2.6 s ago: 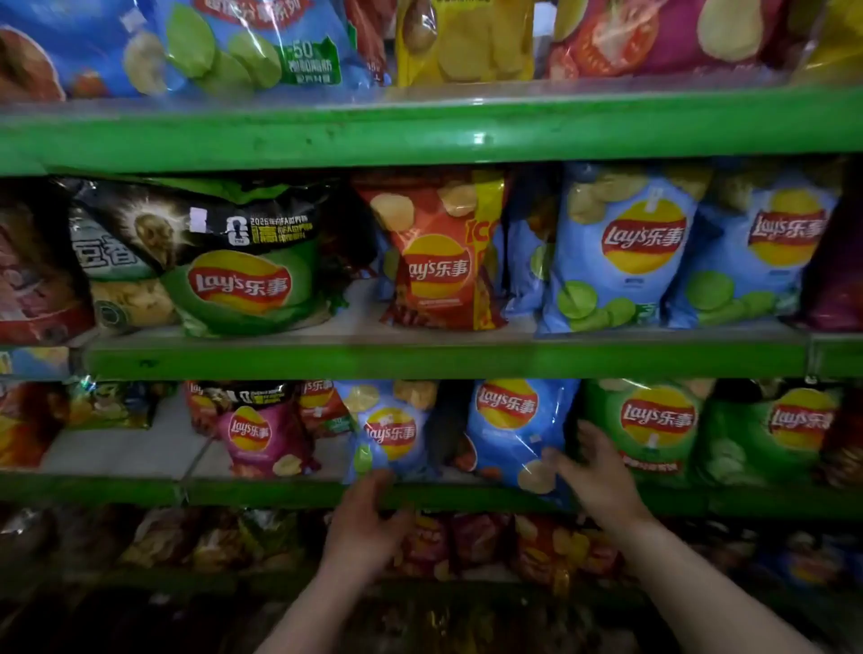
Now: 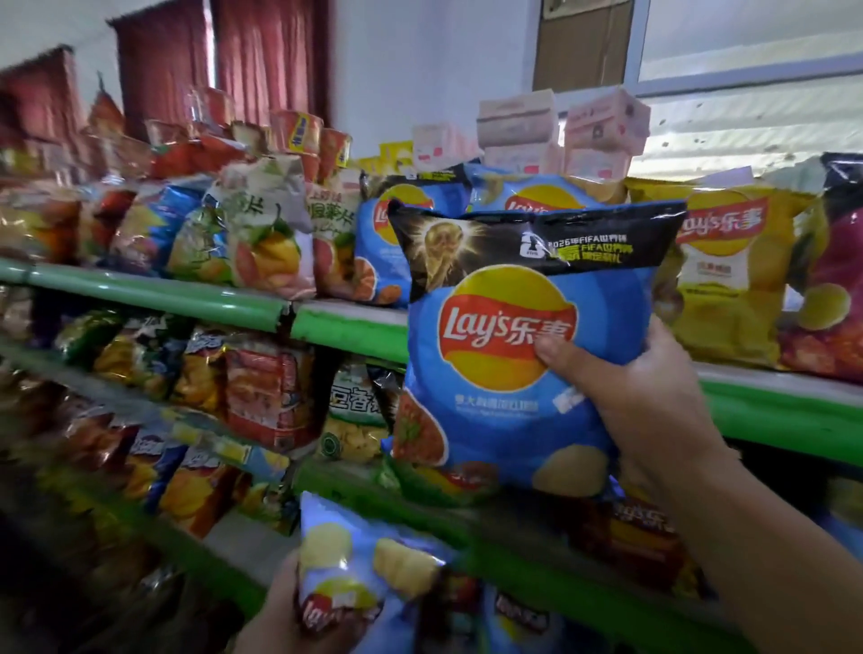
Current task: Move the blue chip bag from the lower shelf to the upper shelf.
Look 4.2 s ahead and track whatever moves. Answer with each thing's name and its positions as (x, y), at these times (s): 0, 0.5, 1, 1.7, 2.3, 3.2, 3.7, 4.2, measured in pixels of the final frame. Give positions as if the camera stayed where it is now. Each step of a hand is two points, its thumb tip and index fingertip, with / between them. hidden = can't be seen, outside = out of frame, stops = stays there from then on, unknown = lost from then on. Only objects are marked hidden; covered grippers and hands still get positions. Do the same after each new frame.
blue Lay's bag with black top: hidden (452, 231) (398, 192) (386, 224) (401, 247) stops
small light-blue Lay's bag: hidden (271, 422) (245, 343) (293, 301) (315, 267) (381, 264) (472, 395) (498, 544)
large light-blue lime Lay's bag: (537, 193) (537, 193) (537, 193) (537, 193) (542, 260) (756, 158) outside outside

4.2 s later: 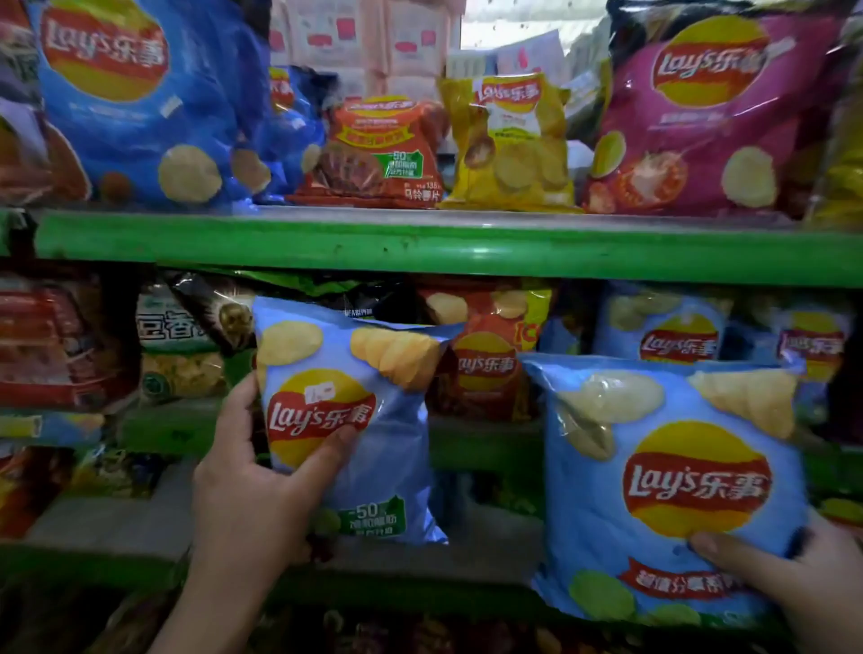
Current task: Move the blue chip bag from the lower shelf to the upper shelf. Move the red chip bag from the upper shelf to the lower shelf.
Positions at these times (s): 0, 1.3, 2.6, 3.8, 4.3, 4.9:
small light-blue Lay's bag: (344, 421) (266, 454) (361, 446) (537, 539) (536, 514) (534, 509)
large light-blue lime Lay's bag: (674, 488) (415, 521) (436, 531) (436, 531) (436, 531) (437, 522)
red Lay's bag with yellow stripe: (483, 353) (483, 353) (560, 399) (760, 570) (717, 567) (673, 549)
left hand: (347, 435)/(273, 365) (263, 473)/(191, 411) (363, 461)/(297, 390) (552, 564)/(499, 524) (551, 522)/(501, 507) (449, 518)/(398, 491)
right hand: (663, 528)/(677, 454) (411, 545)/(421, 523) (601, 359)/(605, 347) (811, 558)/(802, 541) (774, 559)/(755, 524) (724, 540)/(714, 505)

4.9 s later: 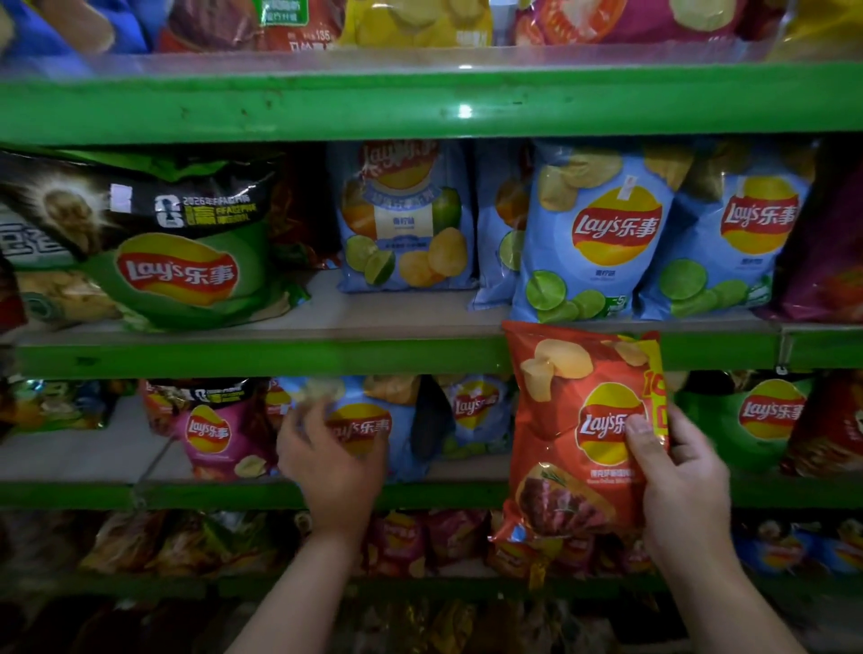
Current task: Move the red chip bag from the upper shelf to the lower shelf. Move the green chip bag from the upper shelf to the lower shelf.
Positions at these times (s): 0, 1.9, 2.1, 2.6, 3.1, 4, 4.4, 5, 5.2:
large light-blue lime Lay's bag: (357, 425) hidden (412, 239) (420, 240) stops
red Lay's bag with yellow stripe: (587, 432) hidden (595, 361) (462, 359) (246, 339) (185, 437) (322, 431) (266, 426) (268, 426)
green Lay's bag with black top: (169, 245) (169, 245) (169, 245) (169, 245) (76, 229) outside outside outside (6, 460)

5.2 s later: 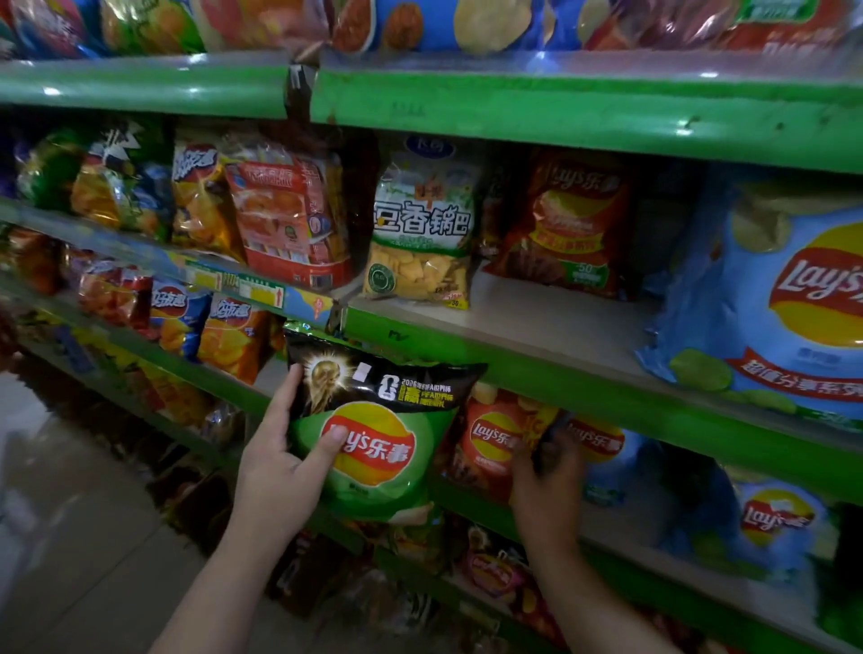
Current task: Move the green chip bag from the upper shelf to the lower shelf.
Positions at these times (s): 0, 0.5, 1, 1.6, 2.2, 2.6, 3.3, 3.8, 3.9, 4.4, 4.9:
small light-blue Lay's bag: (769, 526) (769, 526) (769, 526) (769, 526) (769, 526) (769, 526) (713, 510) (625, 491) (618, 486) (616, 486) (626, 488)
green Lay's bag with black top: (375, 429) (487, 340) (778, 289) outside outside outside outside (804, 551) (768, 527) (762, 532) (755, 538)
left hand: (346, 428)/(299, 361) (457, 375)/(324, 247) (773, 396)/(660, 194) (841, 526)/(702, 314) outside outside (769, 510)/(682, 451) (666, 490)/(584, 439) (659, 484)/(576, 434) (678, 490)/(575, 430) (664, 514)/(569, 446)
right hand: (511, 442)/(535, 425) (514, 402)/(579, 287) outside outside outside outside outside outside (832, 534)/outside (817, 542)/(839, 510) outside

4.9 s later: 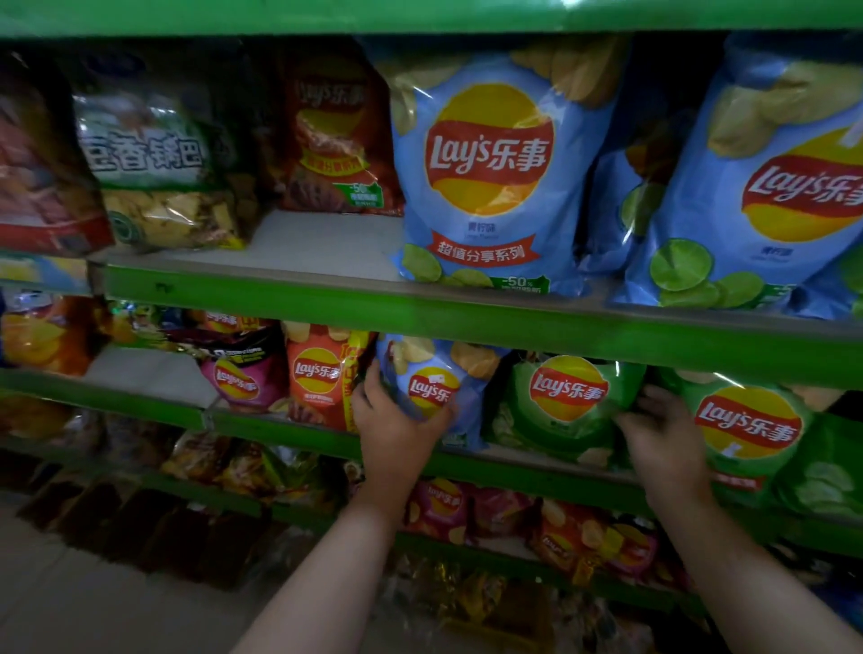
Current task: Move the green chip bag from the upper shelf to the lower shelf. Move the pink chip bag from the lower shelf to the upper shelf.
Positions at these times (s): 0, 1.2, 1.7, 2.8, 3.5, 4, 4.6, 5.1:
pink Lay's bag with black top: (243, 371) (229, 365) (162, 473) (251, 546) (478, 591) (661, 621) outside outside
small yellow-green Lay's bag: hidden (285, 473) (285, 473) (294, 504) (569, 606) outside outside outside
left hand: (454, 401)/(375, 362) (243, 361)/(181, 345) (166, 469)/(102, 459) (238, 555)/(236, 516) (501, 626)/(497, 540) outside/(682, 575) outside outside
right hand: (612, 405)/(636, 386) (416, 452)/(416, 449) (291, 523)/(305, 488) (315, 511)/(314, 494) (593, 630)/(593, 602) outside outside outside

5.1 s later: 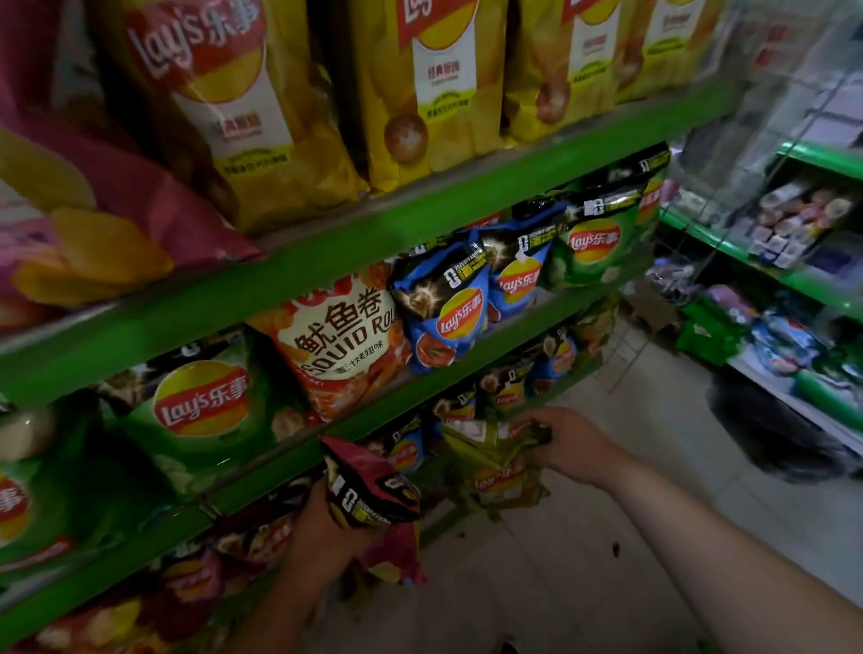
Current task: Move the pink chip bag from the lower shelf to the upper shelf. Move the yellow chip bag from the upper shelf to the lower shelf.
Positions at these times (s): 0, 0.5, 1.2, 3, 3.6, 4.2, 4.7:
pink Lay's bag with black top: (375, 510) (380, 521) (395, 463) (289, 544) (238, 567) (177, 581) (173, 588)
small yellow-green Lay's bag: (494, 463) (514, 490) (507, 363) (285, 416) (221, 439) (177, 443) (164, 447)
left hand: (400, 531)/(370, 466) (394, 545)/(358, 485) (425, 481)/(366, 428) (298, 568)/(231, 464) (228, 585)/(173, 478) (163, 604)/(128, 522) (144, 615)/(114, 531)
right hand: (519, 463)/(508, 426) (535, 483)/(519, 446) (530, 350)/(511, 308) (307, 397)/(329, 335) (315, 328)/(370, 268) (319, 324)/(361, 277) (370, 295)/(379, 269)

